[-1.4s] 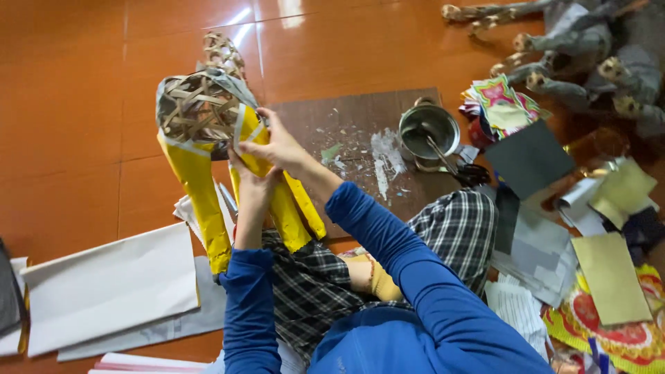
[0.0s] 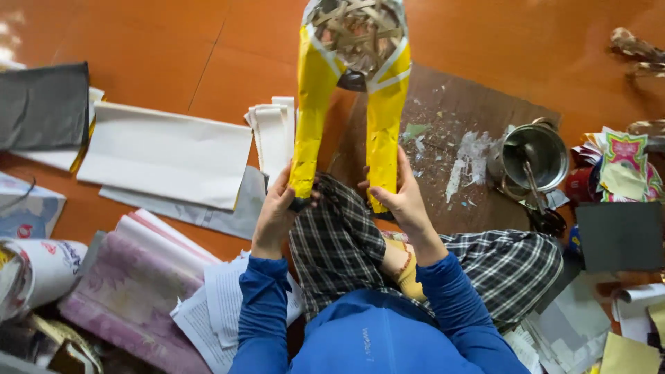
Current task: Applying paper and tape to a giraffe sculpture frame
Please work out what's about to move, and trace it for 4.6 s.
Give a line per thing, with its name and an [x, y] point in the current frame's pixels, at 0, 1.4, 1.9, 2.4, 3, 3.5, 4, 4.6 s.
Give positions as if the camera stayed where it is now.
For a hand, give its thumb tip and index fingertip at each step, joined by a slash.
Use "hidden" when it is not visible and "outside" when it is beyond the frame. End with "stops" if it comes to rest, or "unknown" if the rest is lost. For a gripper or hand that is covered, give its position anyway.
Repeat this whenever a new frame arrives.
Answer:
bamboo giraffe frame with yellow legs: [353, 68] [344, 82] stops
red-handled scissors: [309, 145] [309, 145] hidden hidden [329, 253] [453, 298] [433, 286] [430, 297]
white and yellow paper strip: hidden [281, 121] [264, 129] [270, 130] [294, 244] [416, 281] [417, 261] [402, 272]
left hand: [286, 186]/[292, 158] [297, 131]/[293, 135] [298, 128]/[290, 131] [277, 143]/[262, 149] [298, 238]/[290, 231] [438, 272]/[435, 264] [443, 240]/[436, 242] [433, 229]/[431, 234]
right hand: [373, 188]/[399, 139] [391, 225]/[403, 191] [389, 234]/[399, 203] [397, 231]/[402, 202] [445, 234]/[434, 216] [469, 255]/[456, 255] [417, 271]/[421, 259] [416, 263]/[414, 259]

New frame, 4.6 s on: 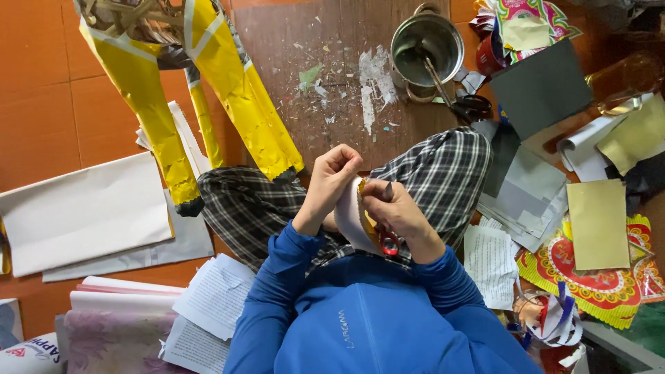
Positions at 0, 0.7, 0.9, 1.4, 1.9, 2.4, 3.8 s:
red-handled scissors: [387, 226] [412, 195] [464, 213] [438, 199] [425, 242] [424, 248] [402, 233]
white and yellow paper strip: [353, 215] [365, 190] [364, 188] [365, 185] [362, 182] [377, 204] [336, 191]
left hand: [361, 157]/[363, 164] [365, 176]/[363, 172] [367, 181]/[363, 177] [367, 179]/[363, 173] [363, 180]/[359, 165] [381, 210]/[384, 191] [338, 176]/[346, 167]
right hand: [364, 199]/[361, 196] [395, 174]/[391, 179] [411, 166]/[427, 141] [441, 224]/[441, 203] [446, 276]/[410, 252] [465, 260]/[403, 255] [414, 257]/[382, 237]

